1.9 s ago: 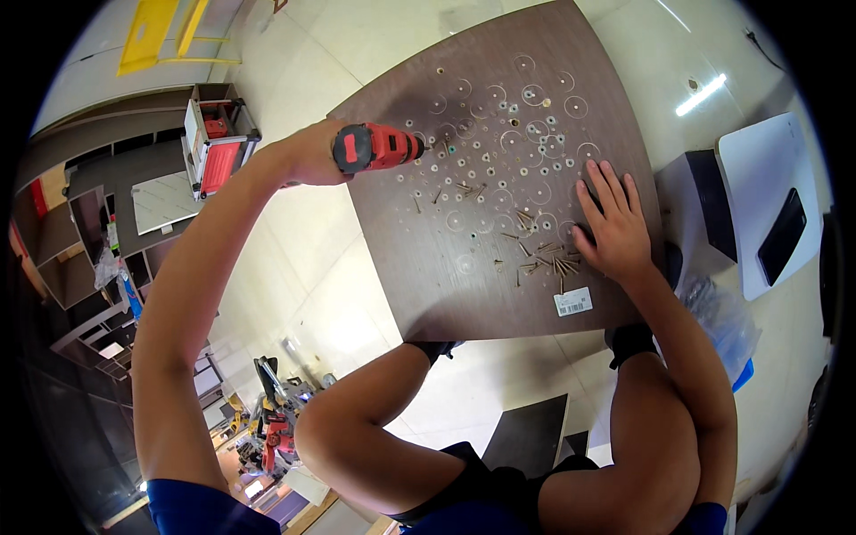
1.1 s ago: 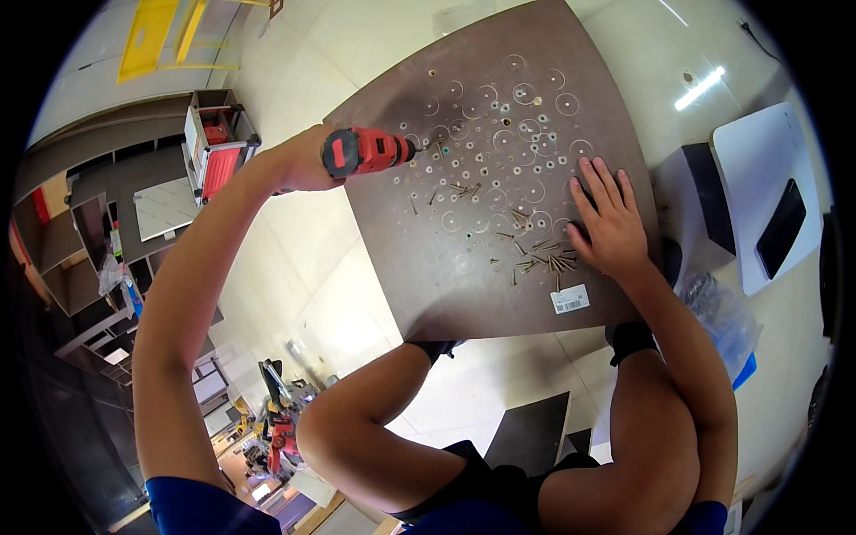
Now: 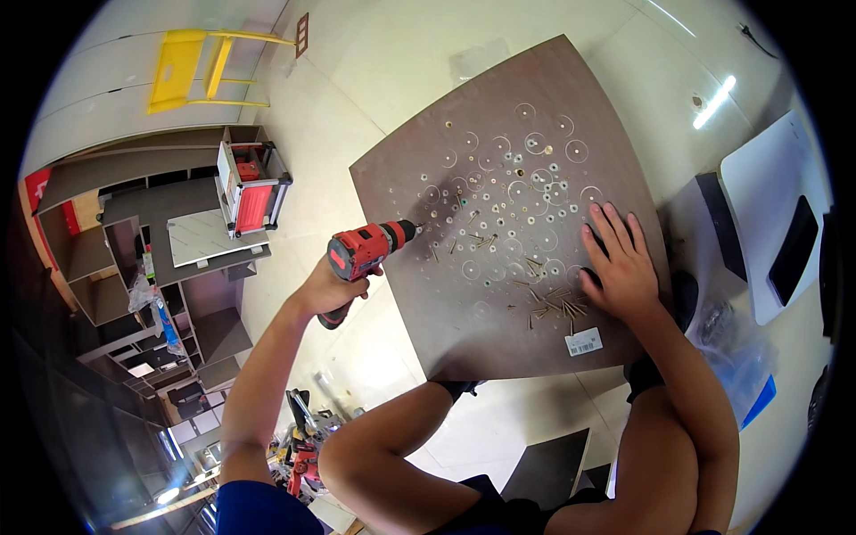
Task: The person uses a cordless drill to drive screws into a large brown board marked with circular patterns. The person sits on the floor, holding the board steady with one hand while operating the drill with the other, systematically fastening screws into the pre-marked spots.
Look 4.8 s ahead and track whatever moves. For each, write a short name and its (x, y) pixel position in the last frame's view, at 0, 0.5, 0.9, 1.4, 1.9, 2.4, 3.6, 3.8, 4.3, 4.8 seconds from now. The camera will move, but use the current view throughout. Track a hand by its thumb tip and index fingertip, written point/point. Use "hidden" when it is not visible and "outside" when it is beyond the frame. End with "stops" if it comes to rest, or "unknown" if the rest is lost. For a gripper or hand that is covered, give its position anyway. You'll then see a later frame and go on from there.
red and black cordless drill: (366, 249) (380, 253) (380, 257) (384, 232) (381, 238) (382, 238) (367, 225) (368, 226) (380, 213) (377, 212)
left hand: (363, 284)/(377, 253) (371, 287)/(384, 257) (370, 287)/(381, 257) (368, 263)/(376, 245) (365, 266)/(374, 246) (362, 265)/(373, 246) (360, 257)/(374, 231) (361, 259)/(375, 233) (358, 241)/(368, 225) (353, 237)/(363, 222)

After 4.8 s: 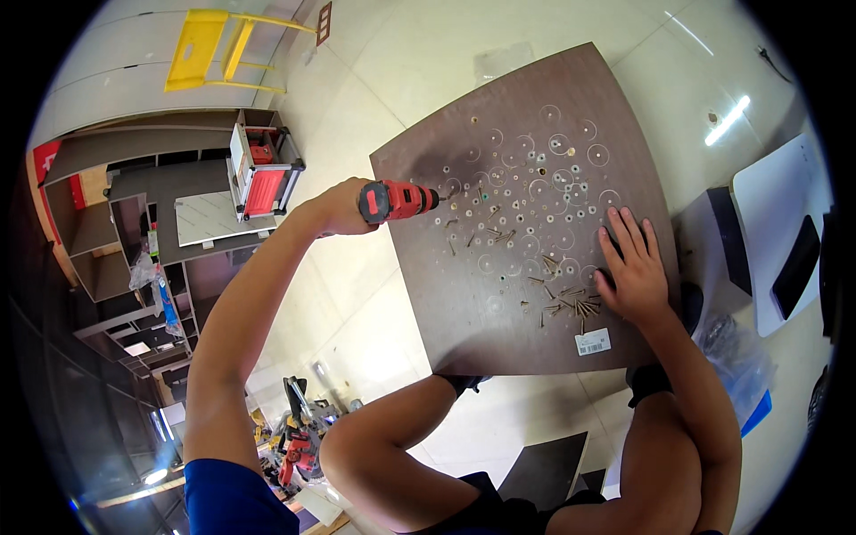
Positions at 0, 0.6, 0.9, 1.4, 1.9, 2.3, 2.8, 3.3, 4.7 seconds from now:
red and black cordless drill: (396, 201) (390, 202) (377, 208) (382, 221) (377, 212) (379, 216) (381, 208) (394, 210) (374, 210)
left hand: (371, 224)/(381, 210) (366, 226)/(381, 211) (365, 239)/(382, 217) (367, 249)/(379, 229) (359, 244)/(376, 222) (363, 248)/(377, 227) (370, 240)/(384, 219) (369, 228)/(383, 211) (356, 238)/(366, 223)

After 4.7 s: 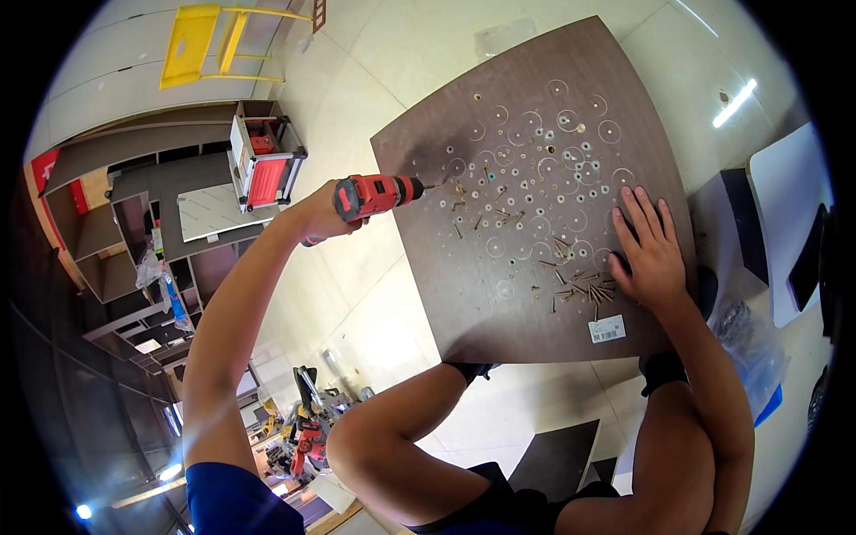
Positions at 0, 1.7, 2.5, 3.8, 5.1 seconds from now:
red and black cordless drill: (376, 194) (420, 238) (427, 198) (442, 155) (449, 118)
left hand: (357, 224)/(368, 208) (433, 262)/(434, 248) (445, 234)/(447, 209) (461, 193)/(462, 170) (440, 161)/(444, 149)

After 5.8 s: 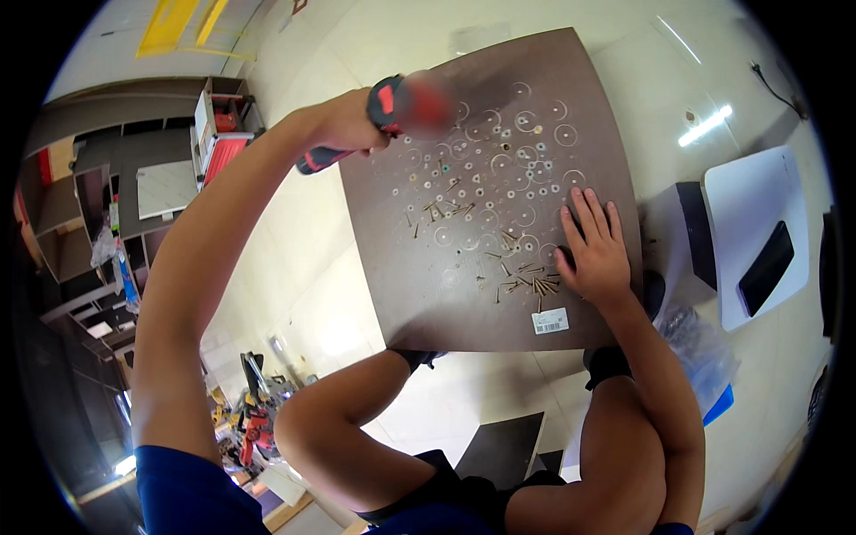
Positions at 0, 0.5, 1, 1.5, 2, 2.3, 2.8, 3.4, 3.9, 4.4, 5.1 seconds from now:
red and black cordless drill: (404, 107) (378, 134) (376, 163) (378, 160) (395, 144) (393, 134) (385, 131) (375, 135) (392, 143) stops
left hand: (380, 144)/(390, 131) (355, 172)/(369, 146) (354, 194)/(372, 170) (360, 194)/(378, 169) (363, 169)/(378, 151) (361, 163)/(379, 146) (353, 163)/(370, 148) (345, 171)/(370, 150) (366, 173)/(389, 148) (370, 170)/(389, 148) (363, 169)/(380, 148)

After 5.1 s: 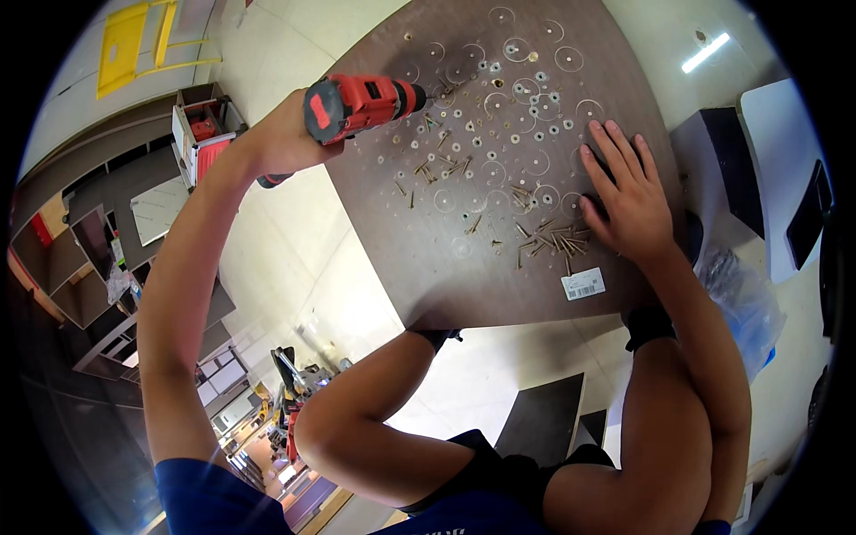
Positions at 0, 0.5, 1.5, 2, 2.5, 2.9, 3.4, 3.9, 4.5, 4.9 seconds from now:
red and black cordless drill: (358, 104) (354, 126) (380, 116) (366, 118) (354, 117) (370, 119) (363, 113) (345, 104) (364, 108) (356, 103)
left hand: (334, 142)/(349, 115) (336, 168)/(356, 139) (342, 147)/(355, 125) (334, 152)/(351, 129) (329, 158)/(348, 132) (332, 144)/(367, 114) (322, 137)/(346, 117) (323, 150)/(348, 120) (336, 149)/(360, 117) (328, 142)/(353, 115)

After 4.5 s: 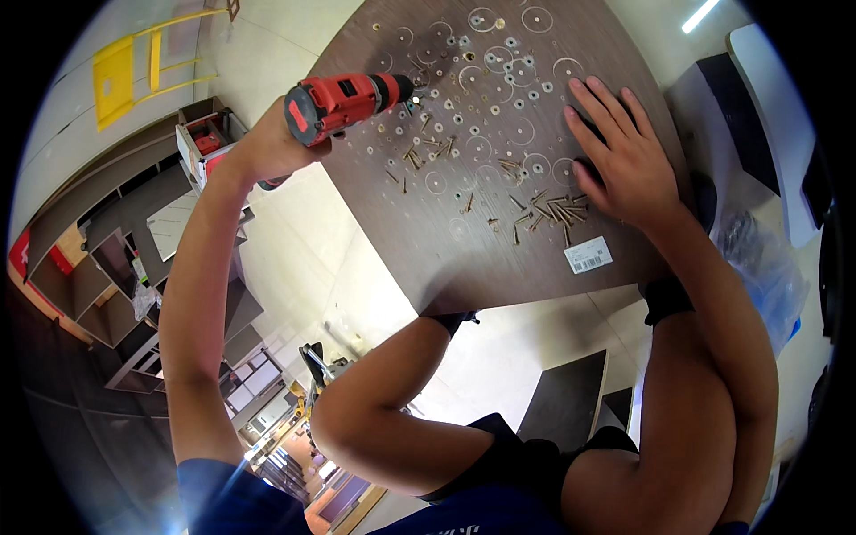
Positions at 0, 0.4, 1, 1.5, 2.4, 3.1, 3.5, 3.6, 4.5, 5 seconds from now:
red and black cordless drill: (342, 103) (335, 100) (344, 101) (345, 95) (344, 94) (465, 277) (580, 217) (575, 203) (623, 176) (625, 185)
bunch of brass screws: hidden hidden (426, 75) (426, 75) (426, 75) (426, 75) (426, 75) (425, 77) (421, 90) (455, 137)
left hand: (321, 146)/(341, 112) (312, 141)/(334, 111) (317, 129)/(335, 106) (317, 115)/(331, 94) (302, 126)/(331, 99) (473, 356)/(439, 260) (434, 145)/(406, 98) (448, 112)/(414, 70) (417, 96)/(408, 79) (477, 195)/(472, 145)
right hand: (586, 161)/(572, 114) (584, 160)/(572, 113) (585, 161)/(572, 115) (586, 160)/(571, 112) (587, 163)/(574, 115) (491, 373)/(459, 220) (562, 261)/(545, 195) (555, 283)/(549, 195) (593, 269)/(604, 162) (595, 274)/(608, 170)

